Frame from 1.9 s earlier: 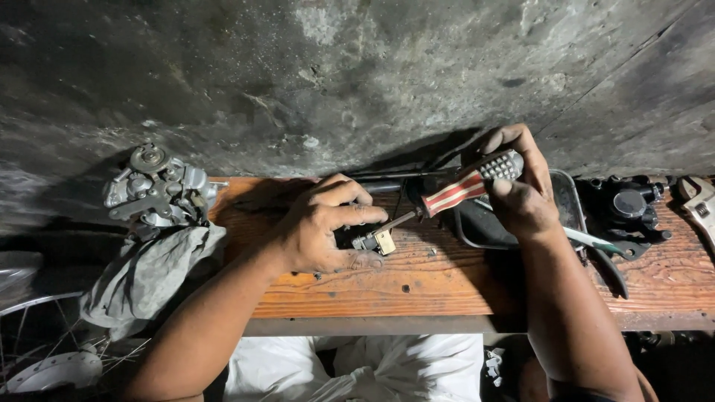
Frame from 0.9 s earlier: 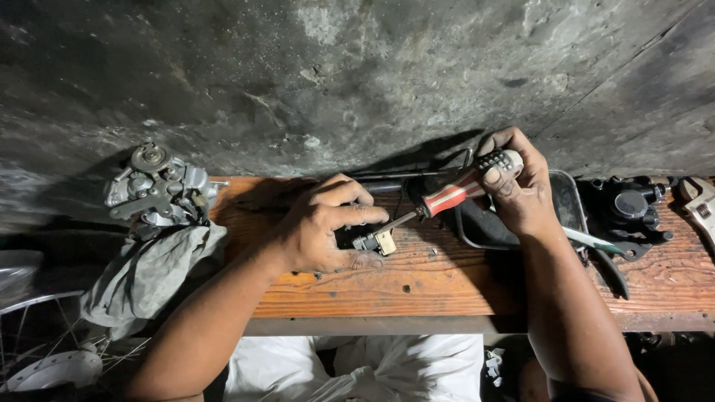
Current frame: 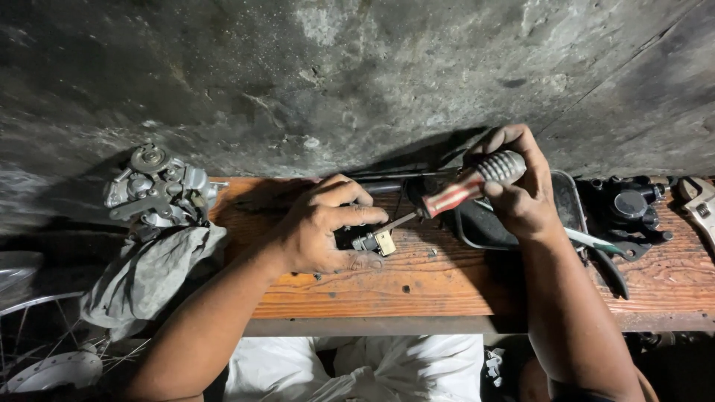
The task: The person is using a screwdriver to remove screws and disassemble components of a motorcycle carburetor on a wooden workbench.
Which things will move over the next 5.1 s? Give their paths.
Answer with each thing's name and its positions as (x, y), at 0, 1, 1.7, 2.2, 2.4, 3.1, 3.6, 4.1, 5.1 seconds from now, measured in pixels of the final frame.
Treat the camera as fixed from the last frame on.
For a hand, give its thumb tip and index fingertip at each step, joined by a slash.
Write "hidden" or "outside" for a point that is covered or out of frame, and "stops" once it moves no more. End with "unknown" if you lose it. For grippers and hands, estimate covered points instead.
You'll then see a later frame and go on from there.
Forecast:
red and white striped screwdriver: (452, 195) (455, 199) (450, 196) (469, 192) (475, 190) (494, 184) (499, 188) (447, 198) (426, 187)
right hand: (489, 179)/(494, 145) (494, 193)/(498, 154) (488, 182)/(497, 146) (500, 190)/(521, 147) (508, 182)/(526, 143) (519, 169)/(550, 136) (529, 165)/(562, 133) (460, 191)/(495, 161) (450, 202)/(462, 179)

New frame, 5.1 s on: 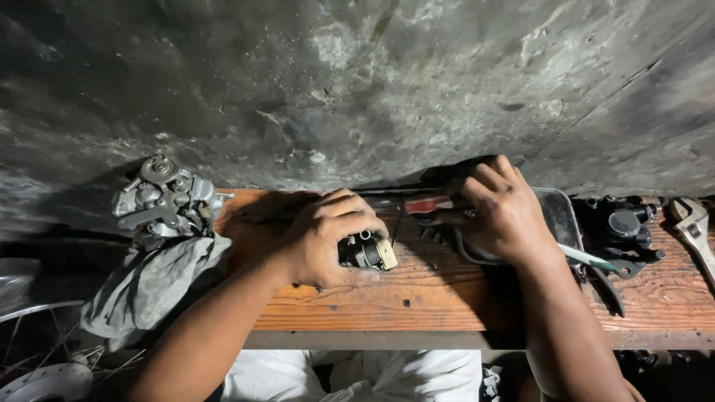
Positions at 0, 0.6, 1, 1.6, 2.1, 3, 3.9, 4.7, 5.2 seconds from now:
left hand: (384, 279)/(382, 237) (387, 280)/(384, 237) (387, 279)/(384, 235) (369, 277)/(377, 226) (372, 273)/(372, 228) (376, 270)/(374, 228) (362, 276)/(368, 228) (356, 274)/(368, 229) (355, 272)/(372, 228)
right hand: (450, 219)/(463, 197) (446, 234)/(448, 197) (431, 239)/(440, 202) (381, 279)/(385, 237) (385, 278)/(380, 232) (392, 275)/(380, 224) (387, 260)/(378, 236) (390, 277)/(405, 259) (375, 265)/(387, 267)

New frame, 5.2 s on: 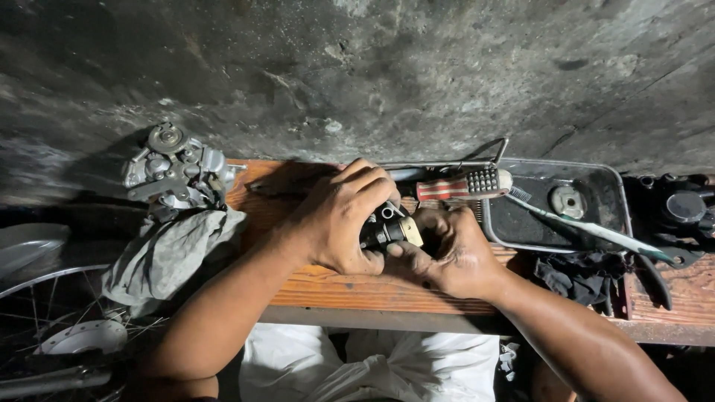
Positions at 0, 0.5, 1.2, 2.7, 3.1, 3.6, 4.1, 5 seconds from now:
left hand: (371, 252)/(391, 205) (379, 249)/(390, 208) (391, 256)/(391, 218) (392, 255)/(393, 218) (401, 266)/(400, 220) (399, 255)/(401, 215) (395, 252)/(403, 215) (393, 252)/(399, 216)
right hand: (393, 245)/(406, 248) (402, 236)/(411, 256) (413, 215)/(421, 242) (405, 225)/(418, 251) (403, 228)/(414, 258) (408, 220)/(419, 259) (405, 227)/(423, 262) (414, 218)/(425, 246)

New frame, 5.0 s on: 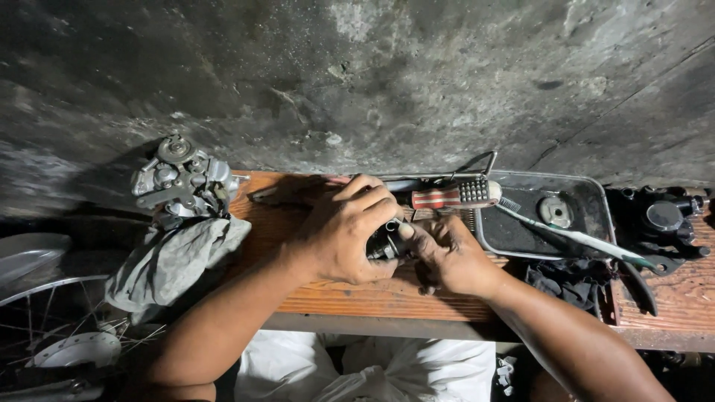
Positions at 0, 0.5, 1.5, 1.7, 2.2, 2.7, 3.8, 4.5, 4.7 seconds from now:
black cylindrical valve with cream cap: (404, 245) (407, 243) (414, 239) (430, 224) (475, 191) (448, 227) (426, 225) (418, 216) (418, 216)
right hand: (410, 225)/(421, 252) (397, 239)/(425, 271) (409, 237)/(423, 253) (426, 217)/(433, 245) (469, 201)/(474, 192) (460, 242)/(480, 231) (427, 246)/(439, 219) (448, 216)/(438, 198) (464, 200)/(446, 190)

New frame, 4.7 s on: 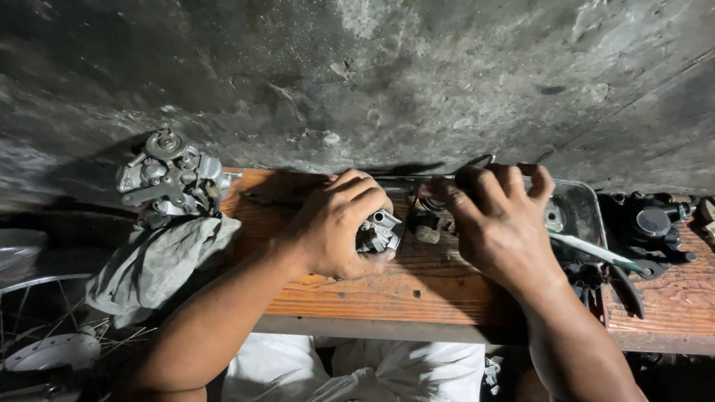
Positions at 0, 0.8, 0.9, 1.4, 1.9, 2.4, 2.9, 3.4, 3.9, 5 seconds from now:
red and white striped screwdriver: (433, 197) (426, 230) (426, 231) (427, 227) (426, 228) (426, 221) (460, 220) (478, 197) (482, 186) (505, 211)
left hand: (391, 255)/(384, 216) (387, 256)/(386, 215) (388, 257)/(385, 214) (388, 258)/(384, 216) (387, 256)/(380, 216) (389, 256)/(383, 217) (389, 282)/(386, 217) (381, 286)/(398, 203) (371, 281)/(403, 207) (401, 248)/(382, 192)
right hand: (462, 204)/(445, 194) (436, 256)/(444, 226) (435, 252)/(444, 227) (429, 244)/(440, 222) (426, 241)/(436, 221) (421, 235)/(435, 214) (444, 222)/(456, 202) (483, 210)/(510, 184) (559, 184)/(557, 162) (591, 195)/(619, 172)

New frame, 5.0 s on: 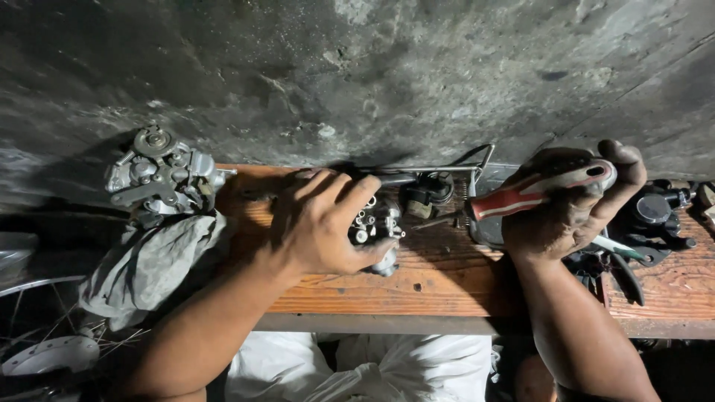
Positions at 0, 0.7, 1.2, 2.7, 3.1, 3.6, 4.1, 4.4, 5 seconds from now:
red and white striped screwdriver: (505, 202) (475, 195) (473, 191) (474, 190) (470, 187) (470, 192) (464, 191) (462, 179) (454, 180)
left hand: (399, 242)/(379, 186) (373, 221)/(380, 198) (374, 221)/(383, 198) (377, 220)/(393, 196) (379, 222)/(394, 197) (379, 220)/(397, 192) (381, 212)/(399, 195) (390, 211)/(400, 191) (378, 213)/(397, 203)
right hand: (593, 183)/(621, 160) (539, 188)/(563, 156) (526, 189)/(552, 153) (531, 182)/(552, 148) (525, 170)/(554, 138) (534, 197)/(552, 139) (550, 152)/(508, 147) (542, 127)/(516, 135) (549, 135)/(517, 143)

